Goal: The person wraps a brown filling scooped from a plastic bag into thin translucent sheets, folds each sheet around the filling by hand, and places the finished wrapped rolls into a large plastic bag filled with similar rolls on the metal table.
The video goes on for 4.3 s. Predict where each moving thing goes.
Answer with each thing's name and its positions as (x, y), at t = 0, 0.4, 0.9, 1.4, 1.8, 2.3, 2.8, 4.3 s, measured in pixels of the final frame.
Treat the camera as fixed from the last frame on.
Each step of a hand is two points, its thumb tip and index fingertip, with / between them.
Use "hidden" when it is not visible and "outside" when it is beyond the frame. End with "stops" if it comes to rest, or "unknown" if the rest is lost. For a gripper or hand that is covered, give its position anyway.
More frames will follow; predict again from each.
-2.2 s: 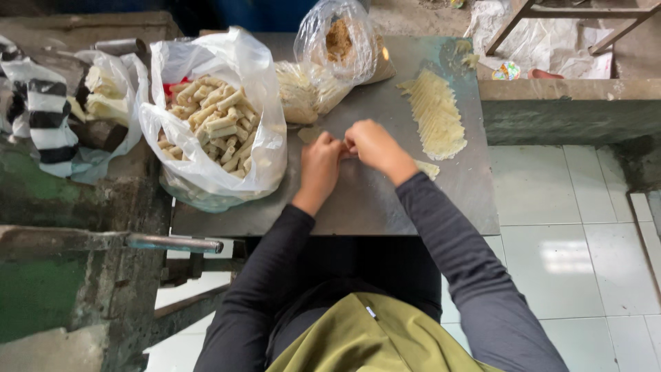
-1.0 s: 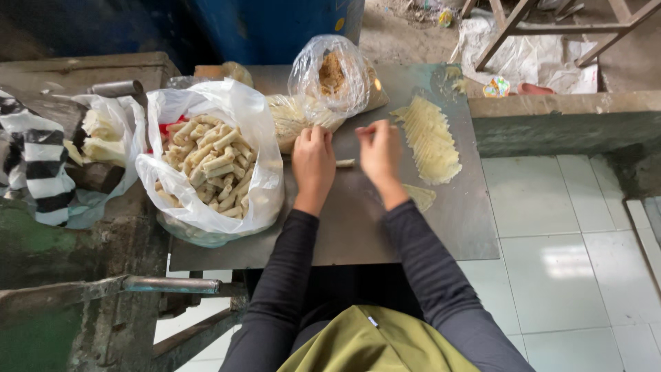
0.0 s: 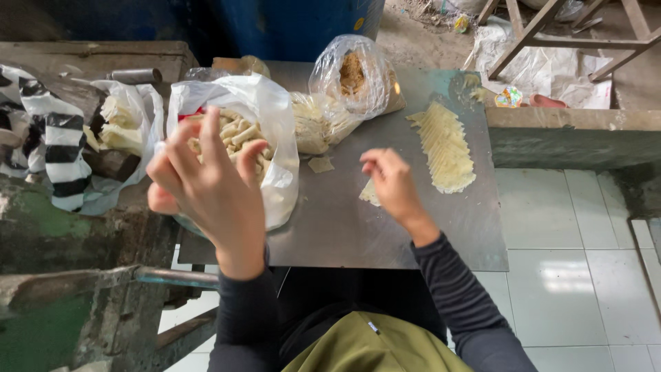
small clear plastic spoon: hidden hidden (358, 73) (372, 80) (396, 152) (383, 199) (408, 188) hidden
left hand: (262, 144)/(212, 123) (365, 199)/(351, 194) (368, 187)/(363, 183) (364, 188)/(360, 183) (360, 192)/(358, 183) (361, 191)/(358, 184) (355, 192)/(360, 182) (373, 195)/(368, 194)
right hand: (372, 166)/(366, 159) (349, 98)/(347, 90) (366, 75)/(365, 72) (392, 76)/(386, 75) (430, 157)/(422, 154) (411, 213)/(401, 206) (434, 201)/(430, 194) (382, 202)/(386, 189)

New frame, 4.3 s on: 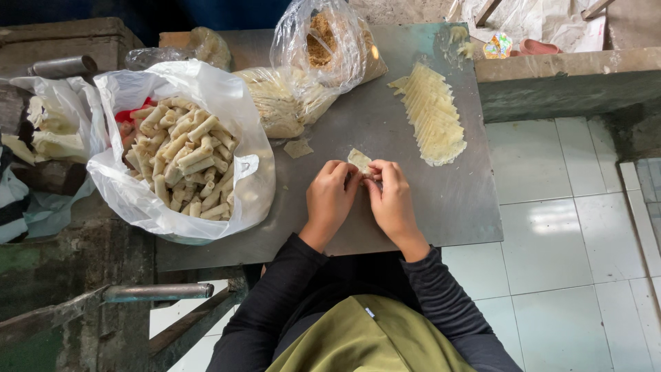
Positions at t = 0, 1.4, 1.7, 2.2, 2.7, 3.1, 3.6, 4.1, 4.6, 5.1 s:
thin translucent wrapper sheet: (360, 163) (357, 158) (356, 158) (358, 157) (358, 154) (353, 142) (351, 124) (411, 209) (415, 228) (400, 218)
left hand: (359, 174)/(354, 172) (350, 171)/(350, 166) (354, 167)/(350, 165) (354, 166)/(351, 164) (350, 156)/(346, 154) (336, 117)/(337, 106) (350, 137)/(342, 128) (416, 225)/(408, 197) (416, 240)/(411, 217) (402, 227)/(400, 210)
right hand: (369, 179)/(372, 165) (363, 167)/(367, 162) (367, 161)/(369, 162) (366, 162)/(369, 158) (364, 153)/(366, 150) (364, 109)/(373, 108) (457, 149)/(461, 143) (418, 210)/(427, 198) (423, 220)/(439, 230) (401, 226)/(425, 217)

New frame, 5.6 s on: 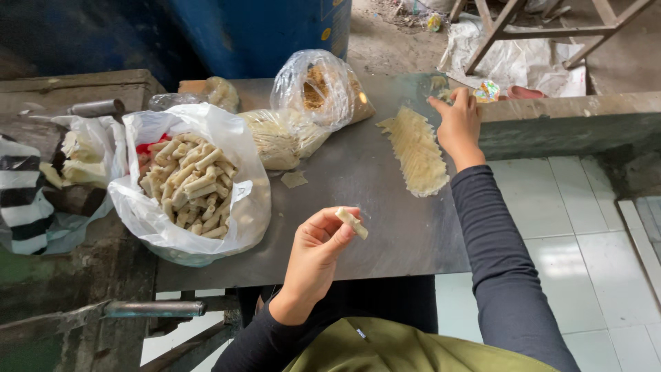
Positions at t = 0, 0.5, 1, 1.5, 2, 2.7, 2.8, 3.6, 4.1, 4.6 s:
thin translucent wrapper sheet: (352, 222) (361, 214) (370, 225) (373, 234) (374, 241) (344, 215) (277, 168) hidden hidden hidden
thin translucent wrapper sheet: hidden hidden hidden hidden hidden hidden hidden (427, 184) (459, 144) (349, 196)
small torn wrapper scrap: (293, 179) (293, 179) (293, 179) (293, 179) (293, 179) (293, 179) (293, 179) (293, 179) (293, 179) (312, 185)
left hand: (350, 227)/(354, 215) (358, 218)/(363, 205) (373, 235)/(371, 222) (373, 241)/(368, 227) (380, 247)/(371, 235) (345, 218)/(335, 210) (276, 173)/(266, 171) (407, 187)/(404, 187) (403, 188)/(412, 182) (291, 179)/(292, 173)
right hand: (448, 121)/(431, 101) (434, 145)/(433, 131) (417, 230)/(389, 231) (429, 232)/(394, 242) (436, 239)/(393, 243) (447, 234)/(420, 234) (462, 215)/(440, 209) (440, 199)/(438, 186) (460, 138)/(461, 138) (350, 192)/(353, 183)

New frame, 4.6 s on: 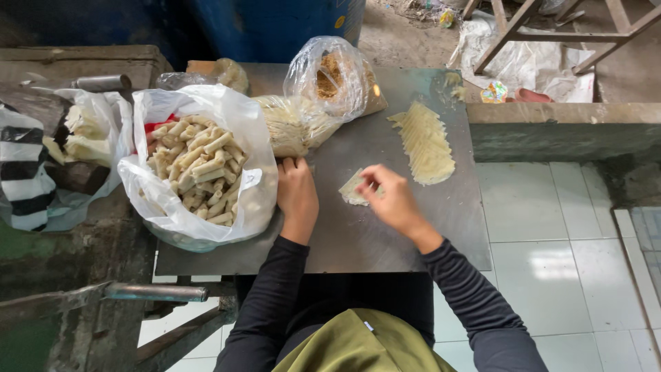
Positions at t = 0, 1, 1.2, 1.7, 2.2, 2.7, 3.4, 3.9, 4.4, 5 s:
small clear plastic spoon: hidden hidden (328, 79) (325, 68) (335, 78) (365, 92) (365, 194) (382, 195) (321, 79) (321, 79)
small torn wrapper scrap: (321, 175) (354, 188) hidden hidden hidden hidden hidden hidden hidden hidden
left hand: (298, 168)/(299, 162) (357, 197)/(351, 190) (347, 185)/(336, 188) (347, 191)/(340, 189) (348, 188)/(343, 180) (347, 193)/(342, 181) (345, 188)/(342, 177) (340, 183)/(344, 178) (347, 192)/(347, 178) (350, 186)/(346, 178)
right hand: (358, 185)/(362, 175) (363, 134)/(367, 124) (338, 100)/(340, 80) (330, 68)/(330, 62) (343, 62)/(342, 68) (406, 85)/(394, 90) (388, 209)/(381, 201) (409, 206)/(404, 199) (367, 106)/(383, 78) (382, 194)/(384, 193)

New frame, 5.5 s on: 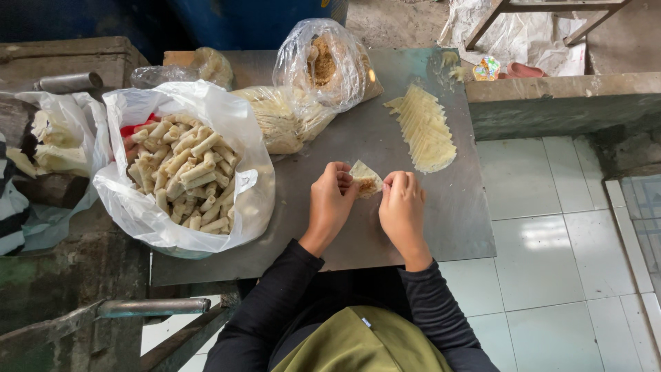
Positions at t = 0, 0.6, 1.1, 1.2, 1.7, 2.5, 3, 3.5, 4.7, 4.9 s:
thin translucent wrapper sheet: (365, 181) (362, 174) (361, 174) (362, 174) (362, 177) (362, 170) (362, 167) (361, 164) (335, 116) (225, 159)
left hand: (357, 182)/(347, 169) (357, 181)/(347, 178) (356, 195)/(357, 191) (352, 188)/(355, 186) (353, 176)/(350, 166) (360, 172)/(352, 166) (355, 173)/(356, 173) (354, 175)/(355, 170) (328, 139)/(320, 127) (221, 162)/(209, 170)
right hand: (384, 184)/(388, 183) (370, 189)/(365, 178) (368, 197)/(362, 184) (365, 199)/(361, 183) (372, 170)/(368, 165) (363, 173)/(372, 169) (370, 172)/(370, 169) (365, 167)/(367, 164) (454, 131)/(458, 134) (456, 136)/(460, 139)

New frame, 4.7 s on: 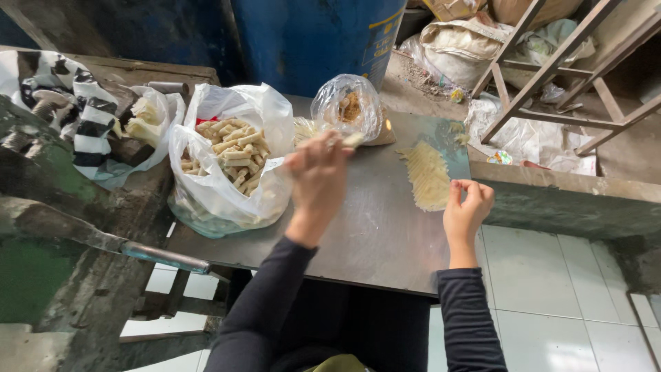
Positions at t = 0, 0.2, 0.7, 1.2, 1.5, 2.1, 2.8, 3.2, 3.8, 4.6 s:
thin translucent wrapper sheet: (349, 141) (258, 146) hidden hidden hidden hidden hidden hidden hidden hidden
thin translucent wrapper sheet: hidden hidden (428, 204) (437, 195) (445, 191) (372, 200) (372, 211) stops
small clear plastic spoon: hidden hidden hidden hidden hidden hidden hidden hidden (352, 93) (368, 109)
left hand: (340, 158)/(336, 146) (254, 148)/(244, 151) (405, 211)/(413, 201) (420, 203)/(427, 198) (429, 201)/(418, 187) (373, 183)/(371, 185) (364, 205)/(362, 194) (365, 206)/(363, 193) (360, 202)/(358, 187) (357, 207)/(357, 188)
right hand: (452, 183)/(455, 186) (454, 188)/(458, 192) (428, 215)/(430, 203) (441, 193)/(443, 192) (450, 188)/(448, 188) (383, 199)/(383, 195) (340, 130)/(345, 116) (339, 114)/(340, 108) (354, 80)/(351, 80) (387, 102)/(380, 102)

